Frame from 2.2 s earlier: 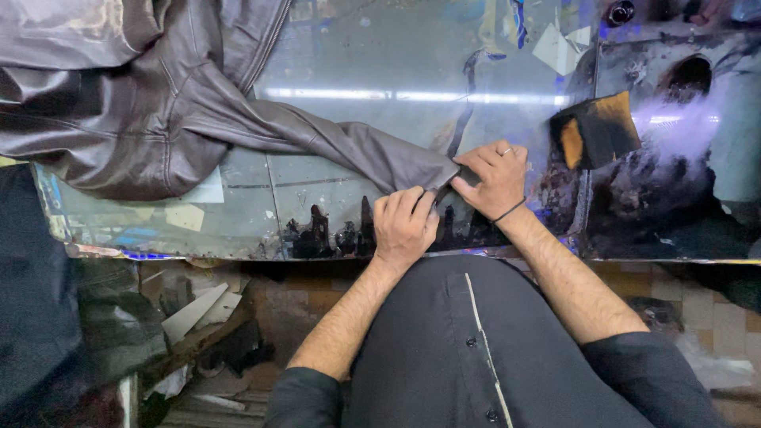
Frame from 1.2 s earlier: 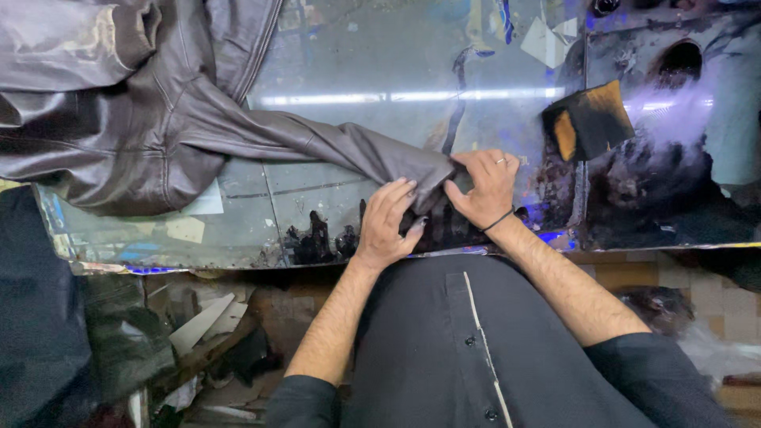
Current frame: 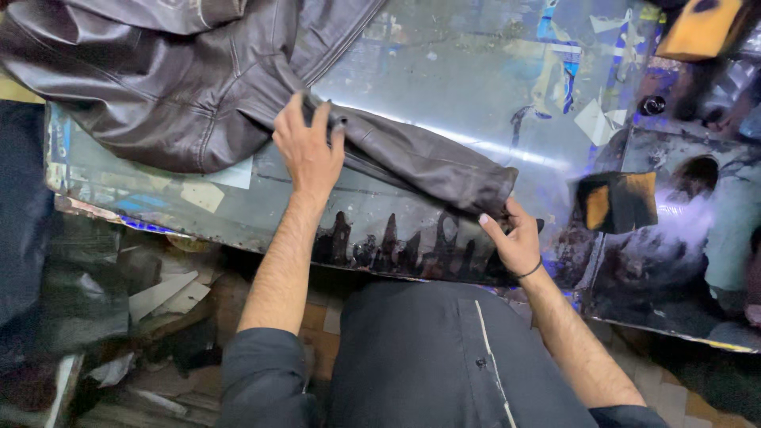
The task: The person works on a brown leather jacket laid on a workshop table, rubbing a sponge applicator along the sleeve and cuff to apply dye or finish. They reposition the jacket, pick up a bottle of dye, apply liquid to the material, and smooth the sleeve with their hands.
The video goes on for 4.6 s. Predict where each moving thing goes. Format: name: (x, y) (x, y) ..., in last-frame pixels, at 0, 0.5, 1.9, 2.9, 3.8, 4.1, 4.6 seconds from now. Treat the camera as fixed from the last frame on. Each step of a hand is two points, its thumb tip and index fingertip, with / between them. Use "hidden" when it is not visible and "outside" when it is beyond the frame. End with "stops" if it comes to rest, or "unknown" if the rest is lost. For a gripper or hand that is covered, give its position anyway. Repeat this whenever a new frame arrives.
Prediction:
brown leather jacket: (232, 74) (242, 84) (245, 88) (249, 90) (252, 95) (248, 103) (244, 106)
black-stained orange sponge: (616, 201) (616, 201) (616, 201) (616, 201) (609, 206) (484, 237) (523, 205)
left hand: (339, 133)/(326, 106) (322, 99)/(260, 69) (439, 240)/(453, 203) (445, 250)/(463, 212) (447, 260)/(457, 235) (449, 263)/(451, 216) (454, 262)/(458, 209)
right hand: (483, 219)/(486, 198) (508, 188)/(501, 178) (465, 249)/(473, 214) (451, 264)/(470, 227) (598, 209)/(624, 193) (492, 258)/(486, 237) (511, 233)/(495, 211)

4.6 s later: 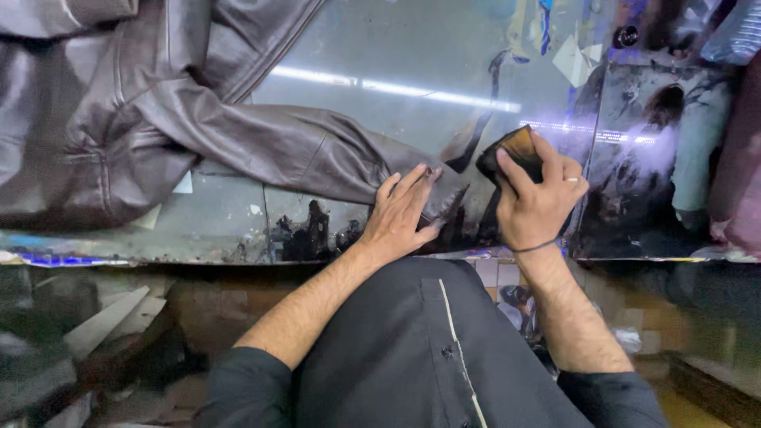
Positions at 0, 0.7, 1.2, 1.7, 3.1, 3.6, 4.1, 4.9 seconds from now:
brown leather jacket: (149, 81) (153, 88) (160, 109) (173, 121) (169, 115) (165, 103) (181, 124) (222, 134)
black-stained orange sponge: (511, 159) (493, 162) (454, 183) (492, 140) (494, 142) (502, 167) (497, 157) (479, 158)
left hand: (435, 227)/(433, 171) (441, 227)/(424, 172) (447, 227)/(428, 160) (451, 229)/(431, 168) (444, 228)/(425, 161) (453, 219)/(443, 195) (452, 209)/(440, 192) (445, 191)/(436, 182)
right hand: (493, 189)/(475, 168) (489, 188)/(492, 162) (472, 183)/(455, 171) (496, 164)/(481, 148) (507, 172)/(484, 157) (506, 182)/(520, 153) (497, 177)/(511, 148) (486, 182)/(463, 173)

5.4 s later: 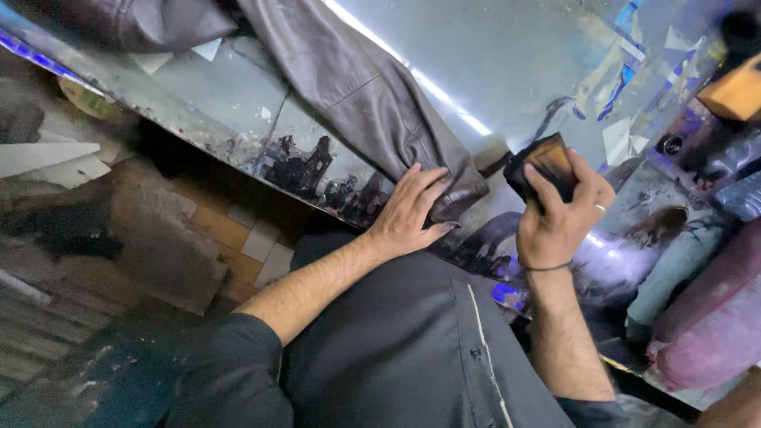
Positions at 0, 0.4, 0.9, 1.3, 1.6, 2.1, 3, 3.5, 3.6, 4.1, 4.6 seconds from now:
brown leather jacket: (279, 30) (284, 37) (270, 16) outside outside outside outside outside outside outside outside
black-stained orange sponge: (541, 170) (521, 163) (507, 166) (518, 151) (511, 178) (572, 244) (580, 252) (580, 252) (580, 252) (580, 252) (605, 284)
left hand: (448, 226)/(446, 182) (439, 225)/(433, 171) (438, 228)/(438, 176) (437, 225)/(436, 172) (434, 225)/(435, 174) (409, 187)/(441, 173) (405, 173)/(417, 171) (390, 203)/(414, 195) (417, 200)/(445, 193) (402, 225)/(438, 187) (424, 228)/(461, 191)
right hand: (524, 198)/(516, 175) (503, 188)/(489, 170) (502, 201)/(487, 177) (502, 189)/(485, 165) (504, 203)/(499, 179) (555, 245)/(576, 228) (491, 208)/(451, 189) (421, 225)/(465, 189) (417, 227)/(467, 191) (529, 257)/(561, 255) (595, 276)/(617, 271)

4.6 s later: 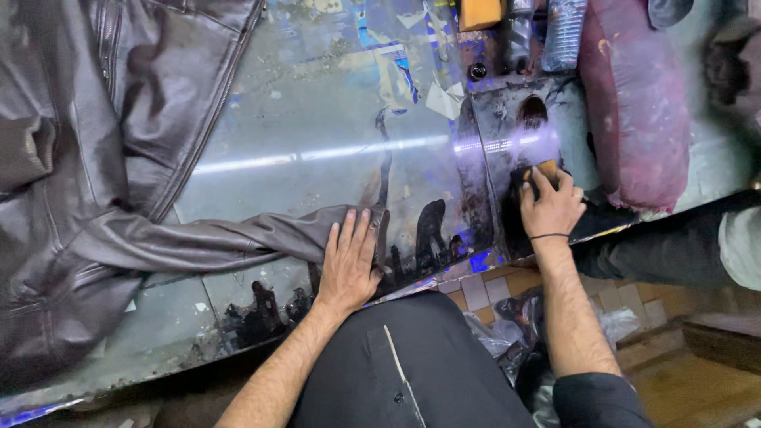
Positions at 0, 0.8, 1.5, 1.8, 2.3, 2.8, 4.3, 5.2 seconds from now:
brown leather jacket: (101, 172) (64, 210) (62, 227) (70, 238) (90, 252) (125, 252) (158, 245) (50, 236)
black-stained orange sponge: (541, 182) (526, 176) (407, 208) (369, 214) (370, 216) (364, 213) (362, 206) (465, 172)
left hand: (379, 269)/(373, 223) (361, 263)/(344, 228) (374, 267)/(364, 233) (382, 262)/(339, 224) (385, 262)/(342, 222) (388, 254)/(339, 214) (382, 252)/(324, 223) (289, 286)/(269, 283)
right hand: (529, 183)/(538, 166) (520, 175)/(522, 157) (421, 222)/(410, 204) (394, 218)/(367, 215) (397, 211)/(368, 211) (391, 206)/(363, 203) (393, 195)/(372, 201) (402, 234)/(403, 202)

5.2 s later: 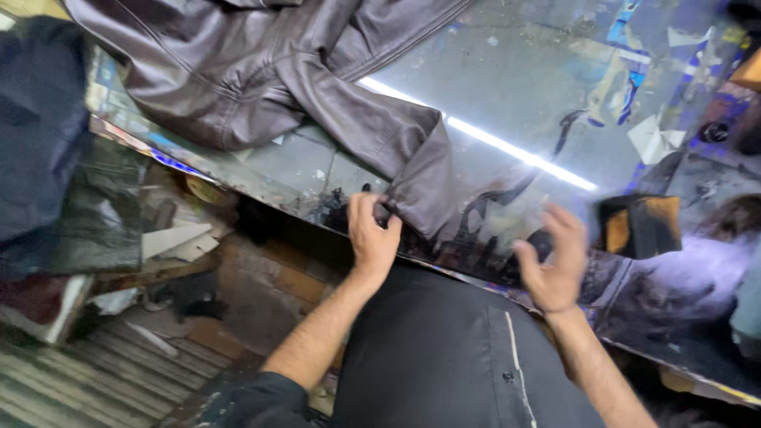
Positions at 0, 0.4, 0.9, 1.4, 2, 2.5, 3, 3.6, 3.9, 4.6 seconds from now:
brown leather jacket: (274, 62) (270, 55) (274, 50) (277, 50) (284, 50) (288, 48) (292, 49) (297, 41) (301, 42) (307, 30)
black-stained orange sponge: (639, 226) (639, 226) (639, 226) (639, 226) (639, 226) (642, 226) (448, 187) (458, 215) (423, 179) (484, 183)
left hand: (390, 216)/(379, 202) (391, 209)/(409, 194) (408, 211)/(424, 188) (432, 204)/(441, 196) (431, 196)/(454, 196) (428, 197)/(463, 196) (435, 208)/(465, 213) (416, 198)/(452, 200) (422, 211)/(454, 213) (403, 188)/(439, 187)
right hand: (519, 242)/(544, 215) (455, 240)/(448, 216) (484, 251)/(495, 225) (453, 253)/(470, 219) (461, 255)/(477, 225) (627, 247)/(655, 235) (443, 223)/(443, 201) (451, 253)/(443, 226) (422, 220)/(411, 198) (463, 214)/(458, 201)

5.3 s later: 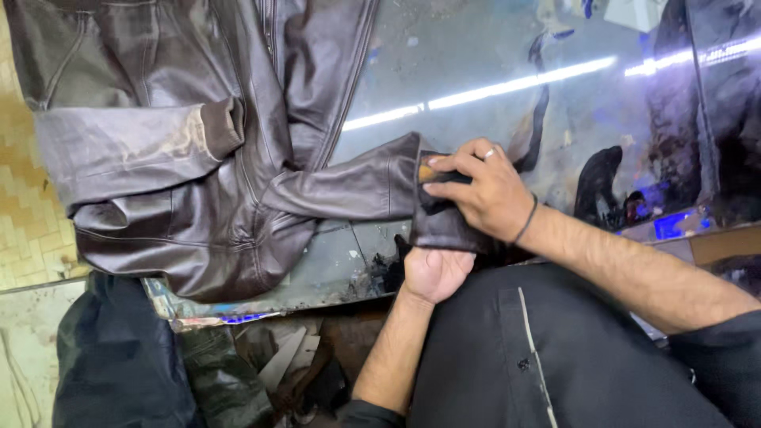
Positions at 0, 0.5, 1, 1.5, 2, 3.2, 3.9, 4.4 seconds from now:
brown leather jacket: (250, 149) (249, 154) (243, 166) (240, 186) (246, 183) (250, 167) (254, 180) (256, 172)
black-stained orange sponge: (440, 182) (462, 216) (488, 216) (465, 208) (518, 197) (756, 113) (738, 128) (738, 128)
left hand: (431, 241)/(453, 206) (438, 224)/(469, 199) (489, 223)/(507, 203) (493, 220)/(492, 189) (492, 215)/(486, 181) (440, 211)/(459, 191) (587, 276)/(586, 239) (370, 246)/(365, 237)
right hand: (451, 215)/(425, 208) (483, 235)/(460, 224) (509, 221)/(494, 219) (506, 226)/(475, 220) (549, 215)/(522, 208) (716, 134)/(751, 101) (551, 161)/(553, 123) (561, 147)/(566, 122)

